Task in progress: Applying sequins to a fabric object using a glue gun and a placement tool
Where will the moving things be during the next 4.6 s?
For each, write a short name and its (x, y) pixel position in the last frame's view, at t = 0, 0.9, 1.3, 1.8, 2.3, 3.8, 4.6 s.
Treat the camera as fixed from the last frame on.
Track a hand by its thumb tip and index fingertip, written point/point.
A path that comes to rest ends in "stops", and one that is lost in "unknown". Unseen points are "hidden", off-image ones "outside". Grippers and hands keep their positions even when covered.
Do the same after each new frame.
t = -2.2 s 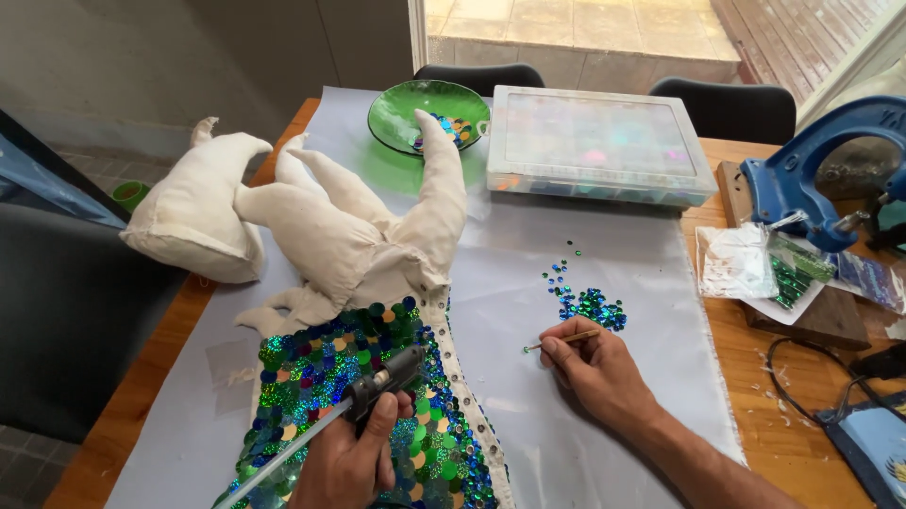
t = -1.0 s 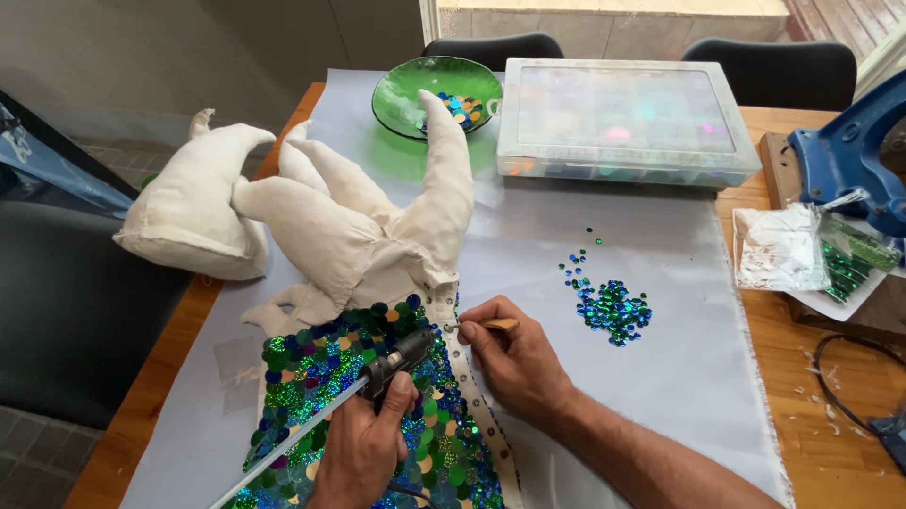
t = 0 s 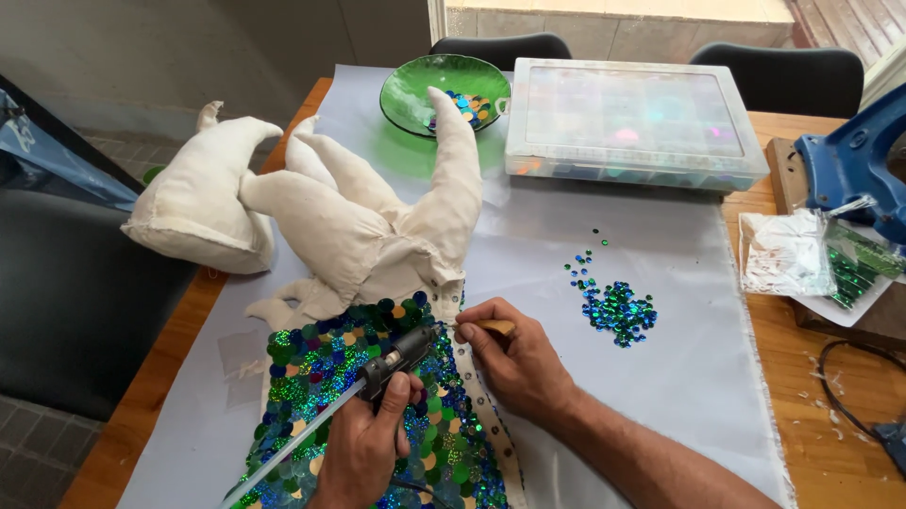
black hot glue gun: (396, 359) (382, 368) (380, 374) (381, 371) (390, 361) (391, 357) (384, 360)
thin wooden placement tool: (484, 325) (507, 314) (620, 265) (611, 267) (572, 276) (480, 316) (546, 282)
left hand: (400, 373)/(426, 394) (384, 386)/(415, 388) (384, 391)/(406, 376) (391, 388)/(414, 385) (397, 378)/(421, 384) (402, 372)/(422, 385) (393, 377)/(416, 376)
right hand: (463, 328)/(454, 327) (487, 316)/(480, 311) (599, 264)/(595, 270) (590, 268)/(590, 272) (555, 280)/(552, 276) (460, 317)/(456, 314) (525, 280)/(521, 279)

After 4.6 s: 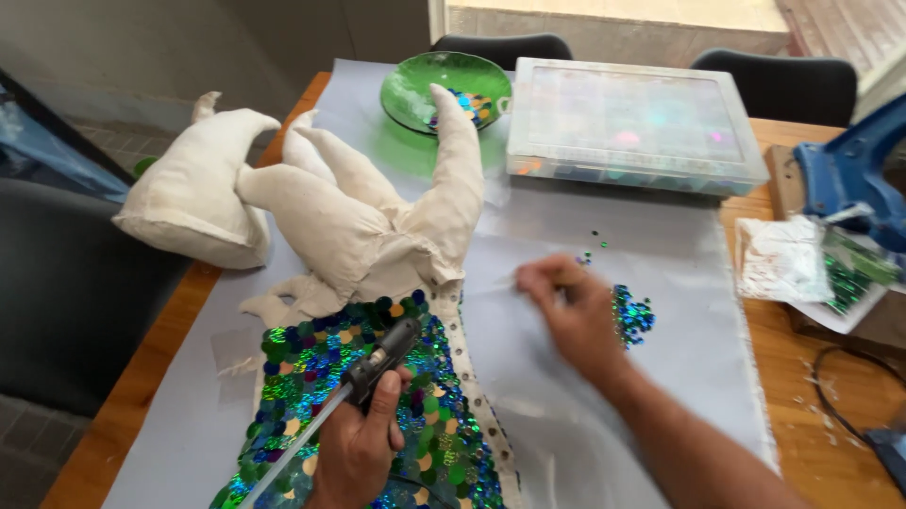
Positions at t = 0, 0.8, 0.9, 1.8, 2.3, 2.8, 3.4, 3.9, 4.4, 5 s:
thin wooden placement tool: (545, 283) (611, 264) (613, 260) (487, 305) (481, 308) (474, 311) (487, 311) (623, 258) (603, 264) (501, 301)
small green sequin: (567, 268) (567, 268) (567, 268) (567, 268) (567, 268) (567, 268) (567, 268) (567, 268) (568, 270) (454, 313)
left hand: (389, 377)/(412, 376) (391, 374)/(414, 375) (391, 374)/(415, 374) (406, 365)/(418, 390) (409, 365)/(413, 417) (394, 370)/(417, 379) (392, 378)/(411, 374) (397, 379)/(410, 373) (395, 379)/(412, 374) (407, 372)/(421, 379)
right hand: (524, 280)/(520, 279) (591, 264)/(589, 269) (591, 260)/(589, 264) (465, 308)/(461, 309) (461, 309)/(459, 304) (454, 312)/(451, 308) (461, 312)/(457, 310) (603, 255)/(601, 261) (585, 261)/(580, 267) (475, 308)/(472, 306)

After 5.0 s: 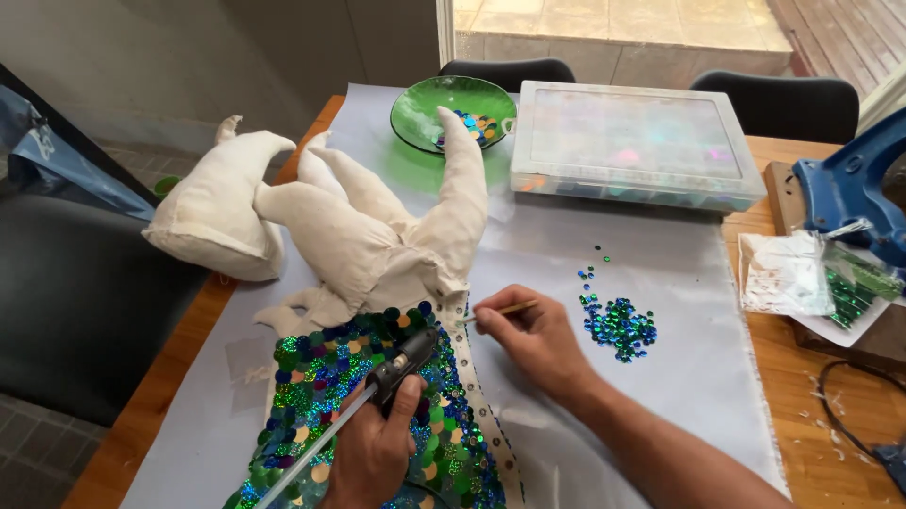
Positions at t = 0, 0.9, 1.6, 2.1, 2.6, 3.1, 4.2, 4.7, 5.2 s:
thin wooden placement tool: (504, 310) (490, 318) (480, 321) (617, 254) (628, 264) (633, 259) (502, 316) (493, 323) (484, 327)
right hand: (478, 317)/(476, 314) (468, 319)/(464, 317) (460, 323)/(457, 321) (593, 255)/(592, 254) (612, 263)/(606, 262) (612, 259)/(609, 258) (480, 318)/(476, 316) (471, 326)/(467, 321) (464, 329)/(458, 322)

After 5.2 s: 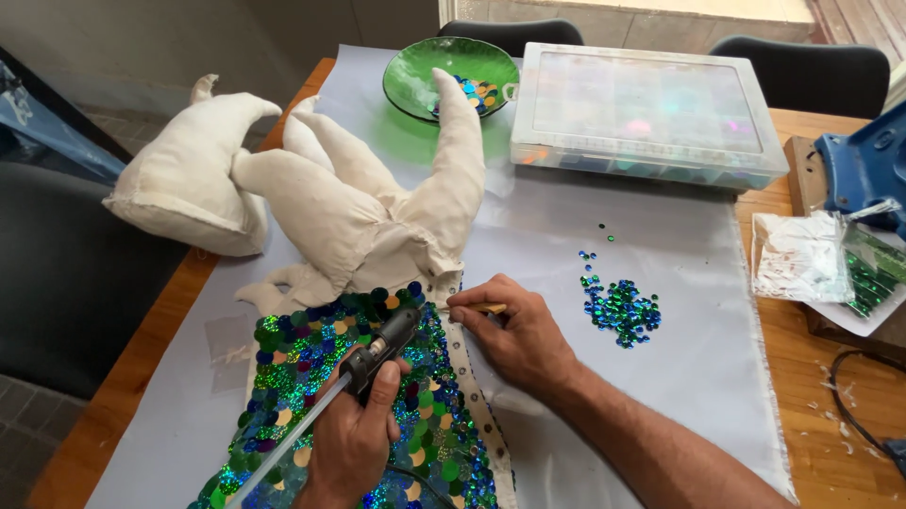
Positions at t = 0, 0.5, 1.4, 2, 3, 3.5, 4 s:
black hot glue gun: (379, 349) (373, 351) (380, 324) (374, 335) (391, 336) (381, 336) (371, 339)
thin wooden placement tool: (476, 308) (516, 283) (619, 246) (552, 267) (485, 292) (471, 298) (499, 298)
left hand: (390, 363)/(408, 371) (383, 368)/(403, 367) (388, 339)/(399, 350) (383, 348)/(396, 359) (402, 349)/(383, 378) (390, 351)/(383, 373) (382, 354)/(398, 360)
right hand: (455, 310)/(448, 302) (492, 283)/(485, 280) (598, 243)/(598, 251) (523, 266)/(523, 271) (459, 293)/(459, 291) (448, 302)/(444, 298) (471, 296)/(466, 293)

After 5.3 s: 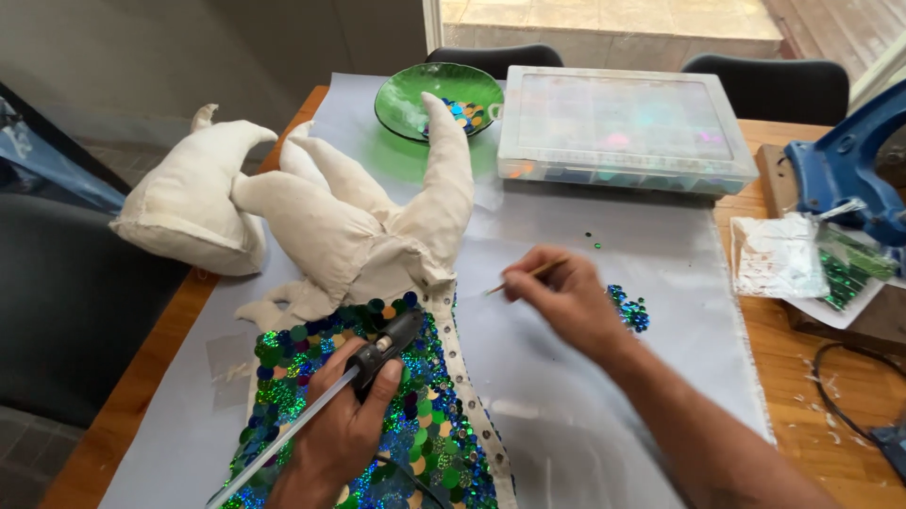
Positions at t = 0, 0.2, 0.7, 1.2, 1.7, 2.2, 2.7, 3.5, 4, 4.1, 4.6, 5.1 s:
thin wooden placement tool: (529, 276) (495, 290) (485, 297) (482, 300) (474, 305) (469, 308) (557, 252) (612, 250) (532, 277) (506, 284) (482, 285) (475, 291)
left hand: (392, 361)/(382, 386) (395, 360)/(379, 387) (406, 362)/(391, 387) (408, 360)/(393, 384) (397, 363)/(386, 390) (388, 362)/(390, 379) (386, 366)/(396, 371) (390, 367)/(398, 371) (397, 365)/(402, 372) (396, 363)/(399, 373) stops
right hand: (508, 277)/(509, 281) (471, 293)/(467, 296) (460, 301)/(456, 300) (456, 304)/(451, 302) (449, 309)/(444, 306) (445, 311)/(438, 307) (542, 253)/(539, 254) (595, 250)/(595, 260) (514, 281)/(514, 284) (484, 286)/(485, 288) (452, 288)/(459, 294) (452, 291)/(454, 298)

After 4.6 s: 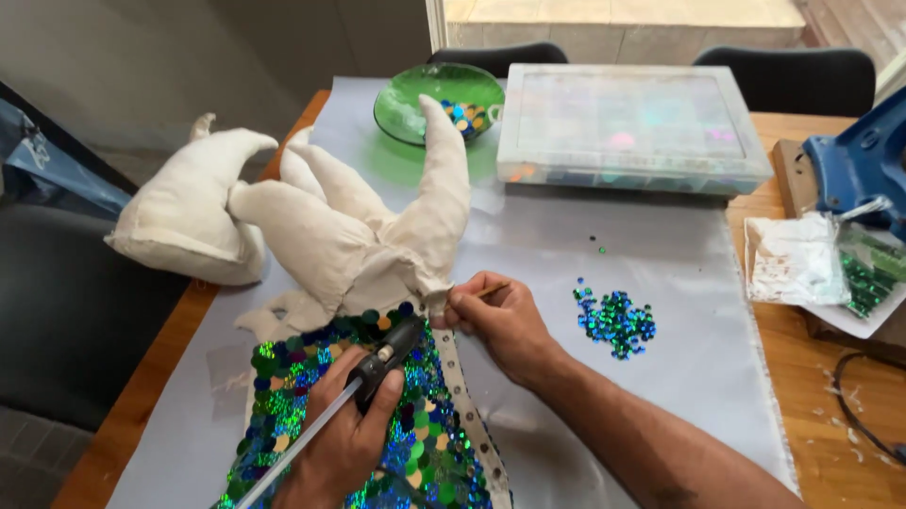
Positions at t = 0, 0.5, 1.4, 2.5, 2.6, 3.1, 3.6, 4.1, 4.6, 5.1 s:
black hot glue gun: (385, 356) (395, 354) (391, 355) (374, 358) (374, 359) (373, 360) (365, 357) (368, 368) (370, 366) (380, 362)
thin wooden placement tool: (480, 294) (473, 301) (476, 305) (471, 302) (470, 301) (469, 305) (511, 284) (623, 270) (612, 269) (522, 300)
left hand: (396, 372)/(388, 393) (405, 368)/(392, 390) (403, 369)/(390, 392) (387, 370)/(394, 382) (388, 372)/(395, 383) (384, 374)/(394, 384) (377, 371)/(392, 378) (378, 378)/(391, 384) (381, 377)/(390, 384) (391, 379)/(382, 403)
right hand: (449, 297)/(456, 304) (449, 300)/(451, 308) (453, 306)/(451, 312) (443, 304)/(444, 308) (441, 305)/(443, 308) (440, 305)/(440, 311) (490, 284)/(495, 290) (602, 268)/(603, 278) (595, 270)/(596, 277) (495, 304)/(494, 303)

